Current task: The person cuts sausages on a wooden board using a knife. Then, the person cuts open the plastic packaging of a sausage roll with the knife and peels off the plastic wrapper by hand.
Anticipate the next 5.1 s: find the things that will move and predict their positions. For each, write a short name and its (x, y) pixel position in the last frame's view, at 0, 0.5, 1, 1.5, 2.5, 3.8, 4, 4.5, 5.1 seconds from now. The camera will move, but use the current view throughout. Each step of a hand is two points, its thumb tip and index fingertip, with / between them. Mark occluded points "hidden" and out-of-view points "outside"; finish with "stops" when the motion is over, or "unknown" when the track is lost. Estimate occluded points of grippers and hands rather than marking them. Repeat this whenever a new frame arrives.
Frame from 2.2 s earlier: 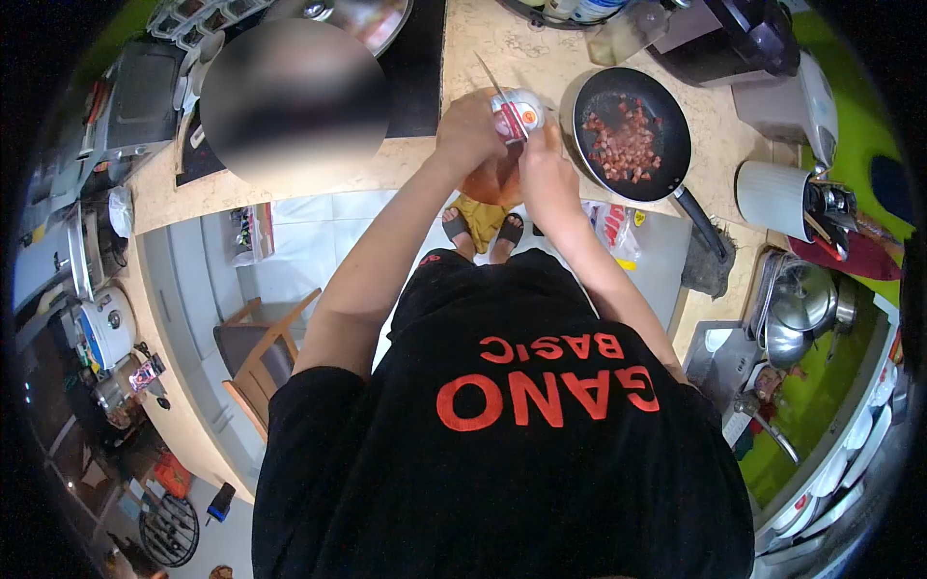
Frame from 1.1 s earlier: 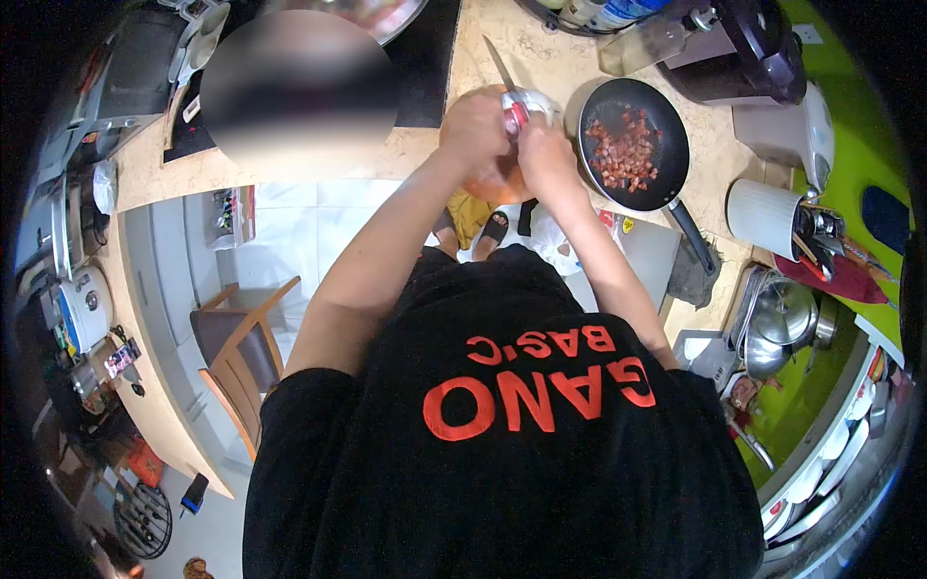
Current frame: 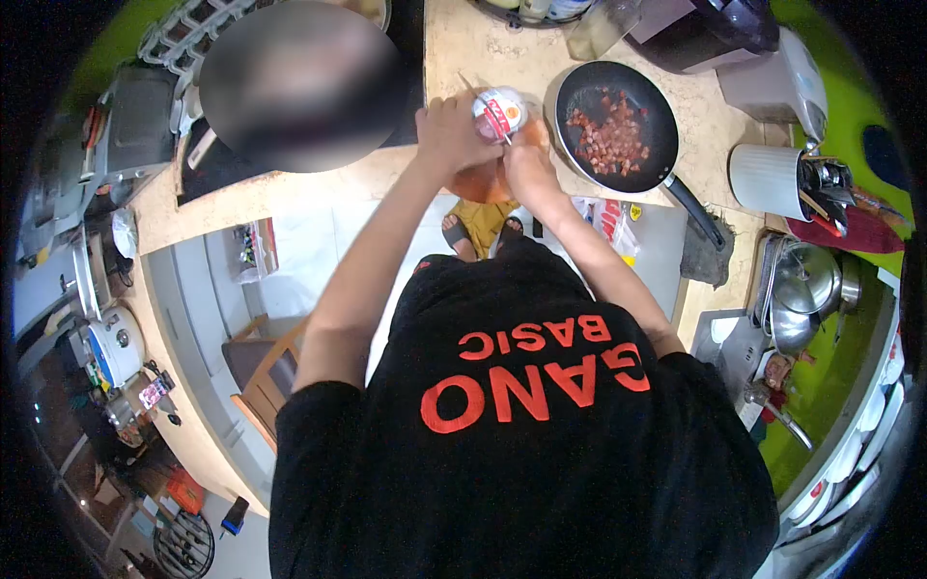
steel kitchen knife: (492, 119) (504, 135) (514, 150) (557, 206) (530, 91) (676, 186) (675, 175) (653, 162) (701, 159)
sausage roll half (green-label end): (484, 119) (507, 108) (505, 117) (506, 113) (452, 148) (527, 178) (520, 169) (497, 199) (460, 211)
sausage roll half (white end with orange logo): (507, 110) (520, 108) (518, 111) (515, 105) (487, 115) (632, 164) (630, 151) (646, 112) (715, 121)
printed plastic sausage wrapper: (491, 117) hidden hidden hidden (452, 165) (546, 180) (540, 177) (528, 251) (489, 264)
left hand: (500, 149)/(472, 97) (546, 122)/(519, 88) (538, 128)/(505, 89) (538, 123)/(514, 88) (475, 173)/(449, 113) (513, 161)/(551, 104) (516, 164)/(524, 79) (504, 260)/(498, 108) (470, 292)/(463, 110)
right hand: (507, 149)/(514, 150) (520, 150)/(515, 134) (507, 169)/(509, 175) (580, 236)/(582, 241) (494, 117)/(508, 108) (651, 170)/(659, 140) (654, 160)/(653, 134) (673, 133)/(653, 108) (733, 139)/(718, 113)

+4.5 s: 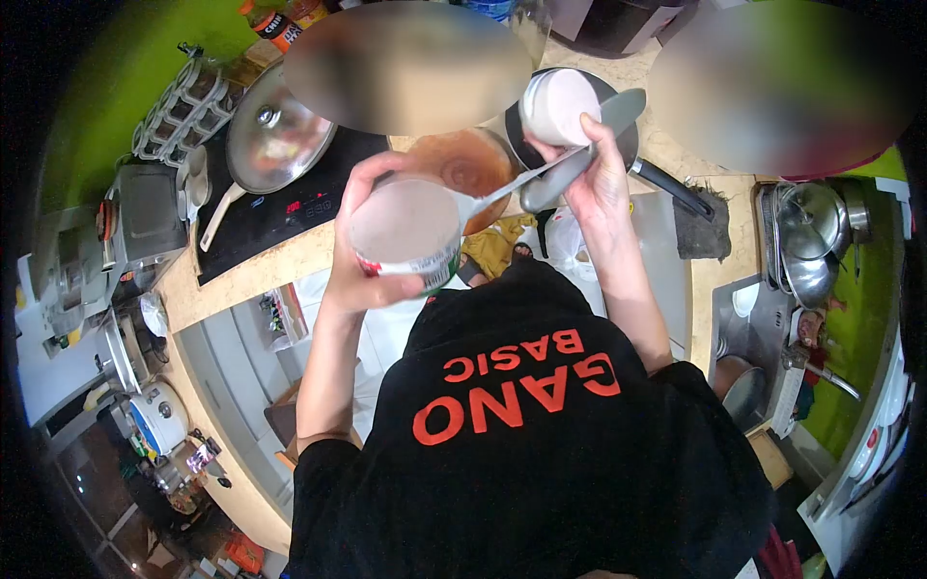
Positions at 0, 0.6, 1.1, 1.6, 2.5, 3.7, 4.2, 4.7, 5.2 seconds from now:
steel kitchen knife: (582, 152) (639, 132) (637, 120) (638, 98) (625, 140) (581, 135) (605, 165) (596, 161) (659, 221)
sausage roll half (green-label end): (407, 232) (376, 249) (258, 193) (367, 235) (445, 165) (453, 180) stops
sausage roll half (white end with orange logo): (559, 107) (638, 88) (621, 85) (634, 54) (589, 118) (483, 131) (501, 125) (430, 110) (427, 79)
printed plastic sausage wrapper: (432, 268) (398, 286) (254, 190) (396, 271) (449, 178) hidden (460, 180) stops
left hand: (417, 280)/(400, 156) (388, 310)/(363, 170) (211, 197)/(255, 98) (378, 295)/(357, 151) (477, 187)/(427, 137) (492, 123)/(504, 123) (502, 102)/(521, 96) (413, 89)/(439, 88) (427, 63)/(425, 73)
right hand: (585, 117)/(571, 100) (658, 99)/(644, 80) (645, 92)/(625, 71) (660, 59)/(634, 47) (610, 120)/(595, 113) (550, 148)/(550, 152) (601, 148)/(586, 157) (609, 145)/(579, 161) (649, 227)/(650, 219)

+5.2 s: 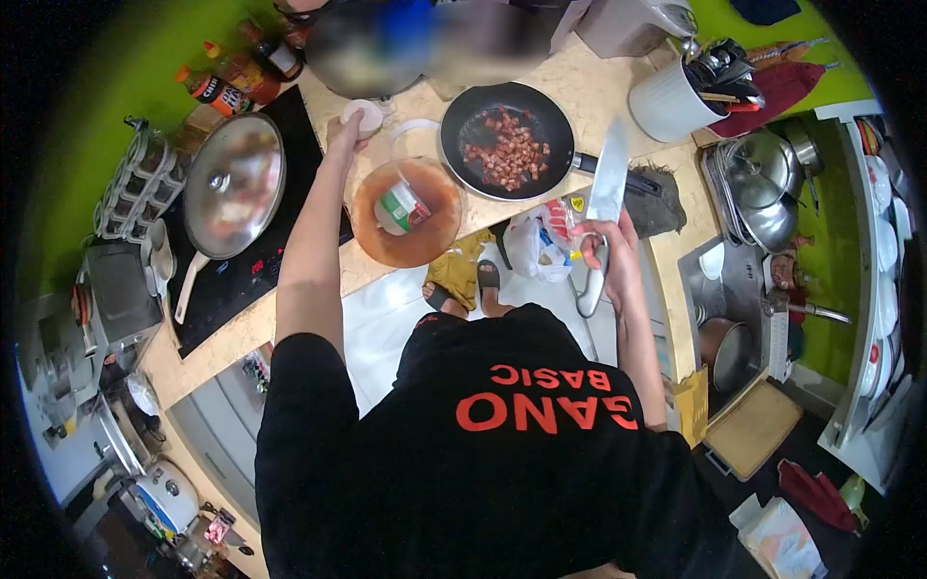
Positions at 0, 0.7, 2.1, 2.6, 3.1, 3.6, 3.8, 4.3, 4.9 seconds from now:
steel kitchen knife: (604, 208) (505, 192) (419, 211) (401, 193) (408, 198) (425, 216) (406, 203) (419, 212) (411, 202)
sausage roll half (green-label end): (401, 208) (392, 211) (365, 218) (365, 214) (365, 210) (369, 213) (368, 211) (371, 204) (384, 201)
printed plastic sausage wrapper: (403, 207) (394, 212) (354, 221) (354, 217) (353, 212) (358, 215) (357, 213) (360, 203) (372, 198)
left hand: (360, 104)/(360, 114) (418, 212)/(394, 179) (406, 225)/(373, 203) (403, 222)/(373, 197) (404, 218)/(375, 195) (405, 223)/(376, 198) (404, 221)/(375, 196) (407, 223)/(378, 198) (404, 215)/(377, 190)
right hand: (595, 217)/(595, 209) (514, 205)/(509, 211) (451, 239)/(447, 224) (422, 219)/(427, 211) (431, 228)/(432, 217) (451, 246)/(447, 225) (428, 223)/(425, 209) (443, 245)/(446, 223) (437, 228)/(436, 215)

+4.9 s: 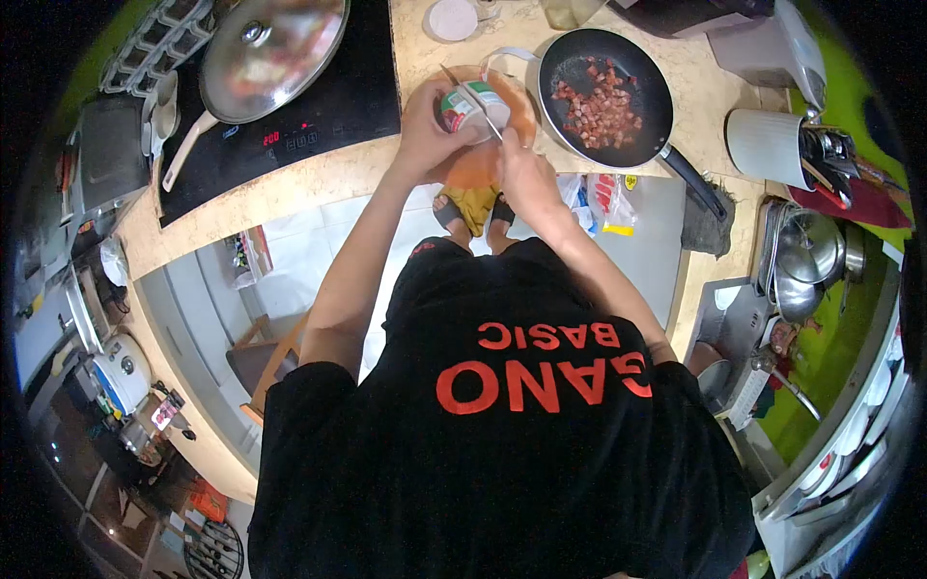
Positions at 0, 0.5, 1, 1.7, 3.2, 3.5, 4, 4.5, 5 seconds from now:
steel kitchen knife: (488, 120) (495, 123) (503, 137) (507, 142) (520, 126) (503, 126) (497, 151) stops
sausage roll half (green-label end): (472, 111) (478, 118) (477, 115) (483, 118) (362, 135) (331, 124) (407, 115) (429, 83) (420, 87)
printed plastic sausage wrapper: (466, 104) (457, 113) (450, 109) (451, 123) (418, 114) (391, 82) (499, 107) (547, 99) (499, 96)
left hand: (473, 131)/(451, 92) (484, 126)/(455, 96) (481, 118)/(449, 98) (473, 122)/(454, 94) (352, 135)/(367, 112) (319, 124)/(334, 94) (407, 104)/(419, 82) (438, 69)/(444, 57) (420, 71)/(437, 58)
right hand: (507, 159)/(511, 145) (517, 146)/(516, 141) (528, 183)/(530, 168) (536, 181)/(537, 168) (530, 136)/(537, 116) (494, 133)/(506, 115) (477, 80)/(466, 69) (526, 56)/(494, 52) (530, 17)/(478, 23)

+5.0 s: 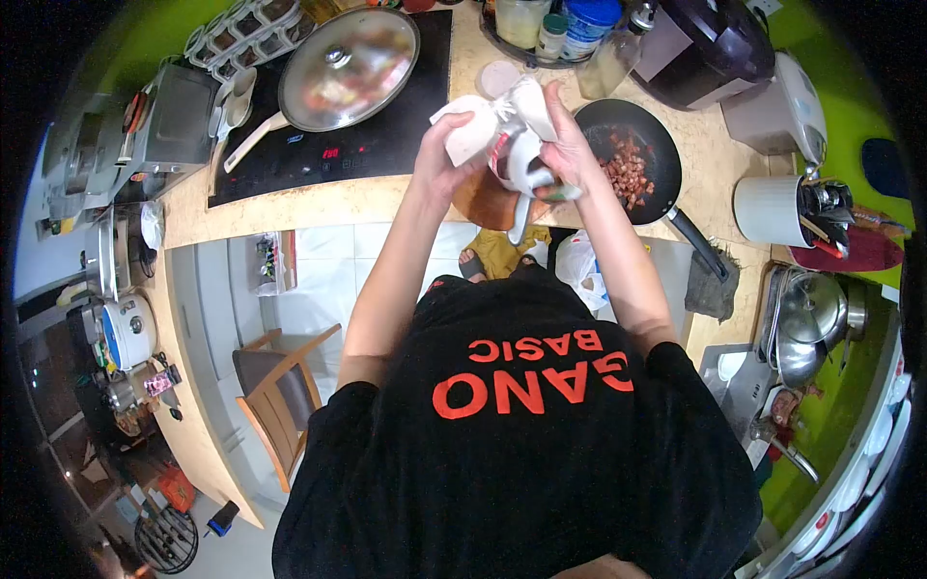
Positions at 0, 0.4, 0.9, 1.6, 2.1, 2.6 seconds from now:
sausage roll half (green-label end): (466, 129) (465, 121) (384, 112) (455, 120) (464, 123) (478, 118)
printed plastic sausage wrapper: (527, 145) (517, 120) (428, 112) (494, 95) (501, 99) (530, 147)
left hand: (469, 115)/(483, 107) (470, 109)/(479, 100) (377, 99)/(386, 86) (449, 89)/(437, 93) (429, 94)/(446, 107) (449, 71)/(485, 95)
right hand: (557, 82)/(518, 84) (527, 82)/(525, 77) (489, 158)/(495, 140) (475, 98)/(481, 82) (469, 117)/(485, 109) (504, 98)/(505, 109)

